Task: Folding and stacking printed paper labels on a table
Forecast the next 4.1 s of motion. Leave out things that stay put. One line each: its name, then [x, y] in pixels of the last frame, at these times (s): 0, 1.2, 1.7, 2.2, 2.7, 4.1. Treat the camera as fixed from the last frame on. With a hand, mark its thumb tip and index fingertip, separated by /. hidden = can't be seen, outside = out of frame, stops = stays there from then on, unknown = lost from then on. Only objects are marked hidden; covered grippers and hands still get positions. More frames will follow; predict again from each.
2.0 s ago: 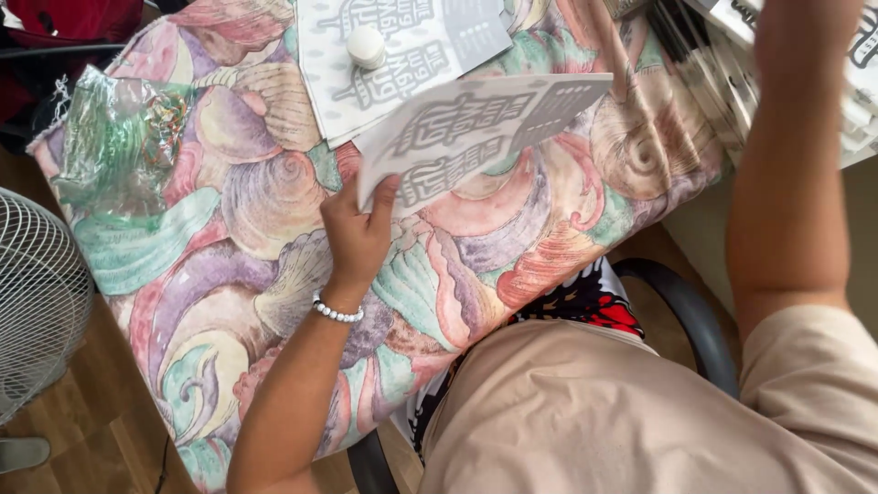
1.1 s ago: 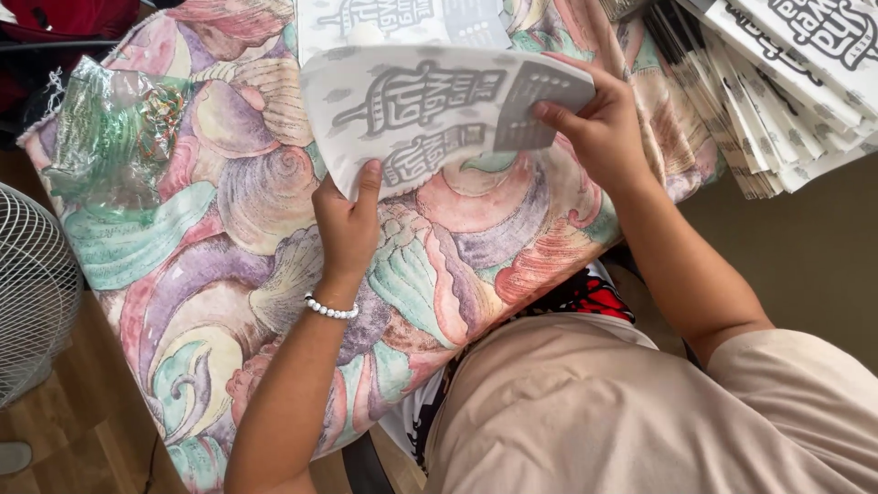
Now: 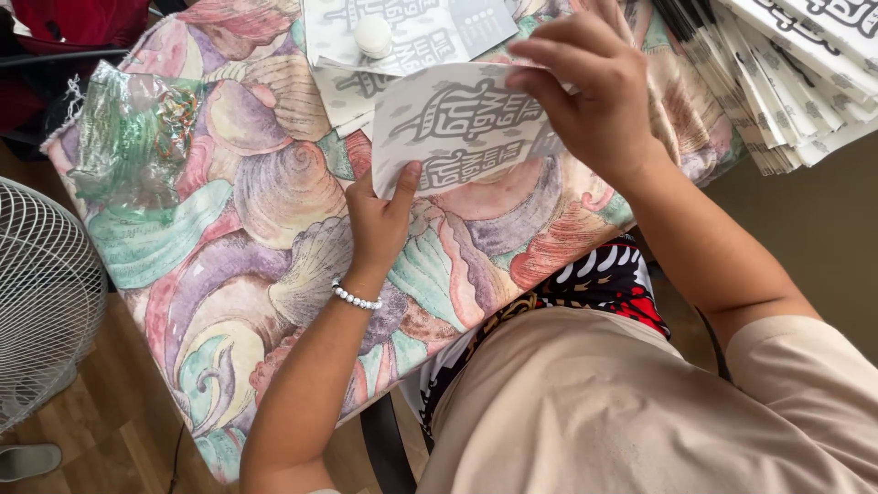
printed shawarma paper wrapper: [466, 130] [490, 229] [502, 212] [497, 216] [502, 221] [487, 222]
left hand: [417, 168]/[418, 156] [408, 174]/[414, 165] [409, 171]/[413, 164] [386, 169]/[399, 171] [391, 182]/[405, 179] [395, 174]/[411, 163]
right hand: [508, 71]/[514, 53] [484, 143]/[473, 145] [541, 114]/[532, 125] [553, 123]/[531, 132] [568, 122]/[506, 141] [456, 146]/[461, 156]

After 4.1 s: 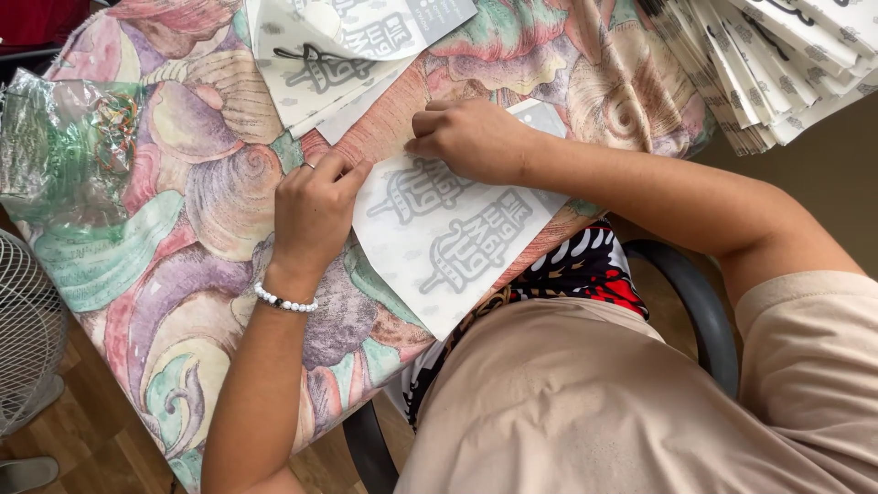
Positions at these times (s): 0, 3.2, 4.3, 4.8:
left hand: [355, 175]/[372, 161] [355, 174]/[359, 175] [344, 179]/[352, 175] [361, 184]/[375, 179]
right hand: [418, 141]/[425, 151] [492, 66]/[484, 34] [500, 118]/[468, 130] [500, 128]/[445, 142]

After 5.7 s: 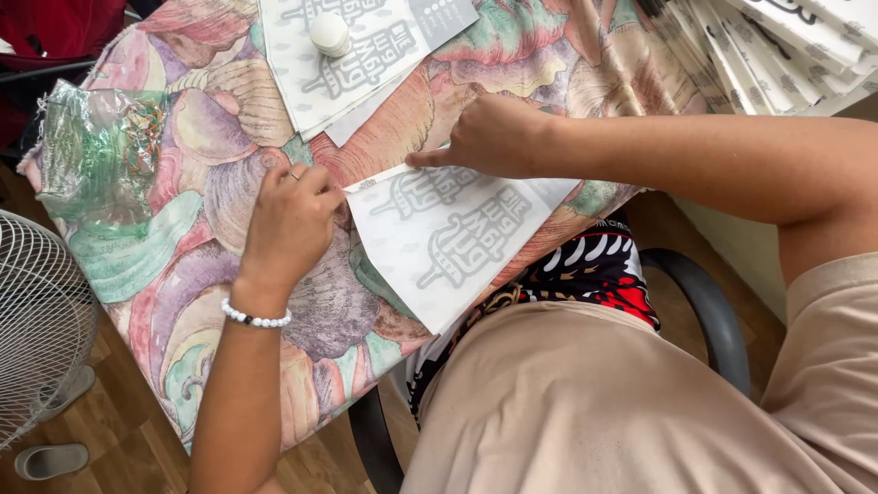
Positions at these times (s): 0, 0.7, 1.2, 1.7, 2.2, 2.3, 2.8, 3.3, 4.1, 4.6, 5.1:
printed shawarma paper wrapper: [453, 226] [457, 222] [465, 214] [472, 208] [455, 215] [465, 209] [458, 219] [456, 225] [458, 223] [463, 217] [486, 130]
left hand: [331, 198]/[338, 196] [400, 202]/[402, 161] [404, 200]/[420, 156] [404, 198]/[420, 155] [406, 200]/[401, 158] [404, 202]/[398, 160] [399, 205]/[405, 163] [404, 198]/[403, 163] [402, 197]/[406, 163] [458, 183]/[434, 145] [416, 162]/[408, 155]
right hand: [479, 127]/[409, 157] [484, 149]/[455, 140] [514, 136]/[521, 136] [571, 96]/[569, 108] [498, 137]/[487, 134] [529, 120]/[517, 119] [457, 157]/[462, 160] [429, 171]/[436, 175] [445, 165]/[443, 160] [526, 129]/[513, 129] [572, 110]/outside

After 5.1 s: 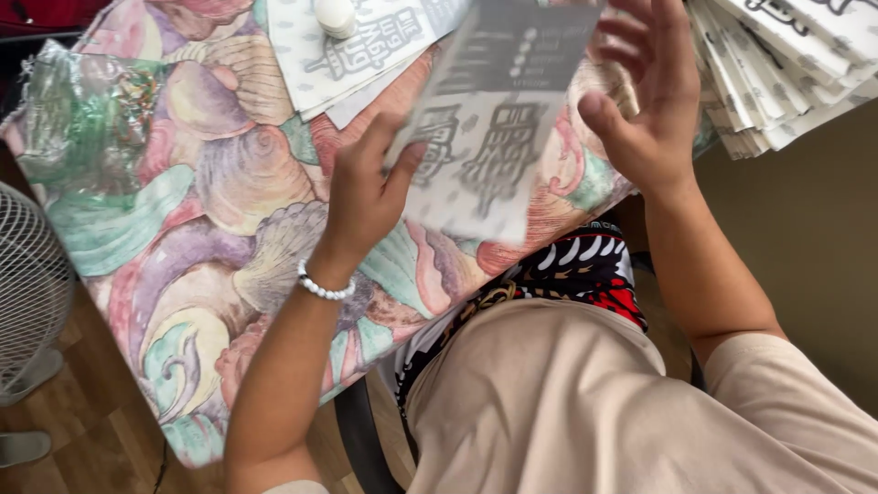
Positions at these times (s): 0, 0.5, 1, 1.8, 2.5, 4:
printed shawarma paper wrapper: [494, 117] [451, 127] [495, 153] [456, 194] [483, 190] [481, 195]
left hand: [422, 145]/[414, 138] [399, 169]/[399, 153] [291, 176]/[322, 129] [364, 193]/[359, 187] [396, 257]/[400, 252] [386, 256]/[391, 262]
right hand: [583, 98]/outside [480, 138]/[493, 102] [482, 121]/[477, 103] [426, 203]/[422, 182] [447, 276]/[440, 262] [497, 225]/[493, 221]

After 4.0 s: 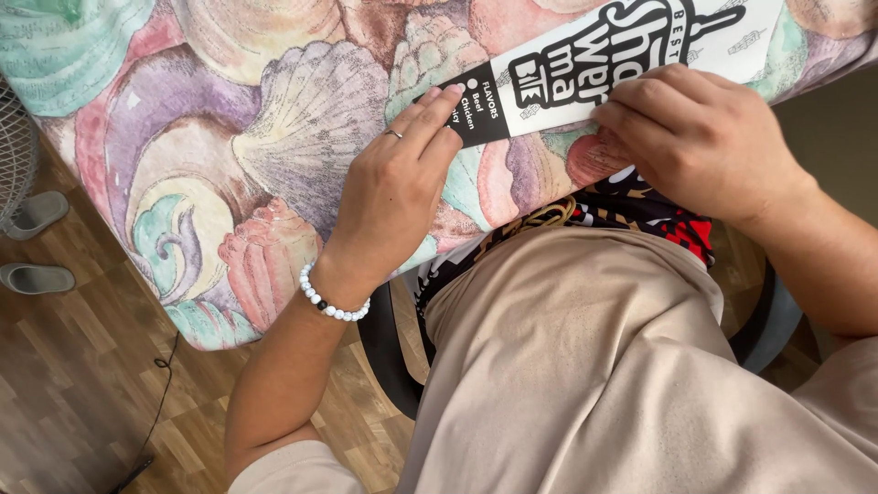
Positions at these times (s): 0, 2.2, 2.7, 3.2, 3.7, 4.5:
printed shawarma paper wrapper: [604, 66] [599, 68] [590, 67] [588, 73] [589, 77] [592, 65]
left hand: [445, 143]/[451, 153] [465, 142]/[477, 134] [471, 168]/[537, 119] [479, 132]/[491, 140] [484, 143]/[500, 116] [495, 154]/[568, 106]
right hand: [610, 117]/[604, 110] [697, 12]/[731, 38] [618, 120]/[608, 111] [696, 91]/[678, 92] [681, 96]/[671, 96] unknown

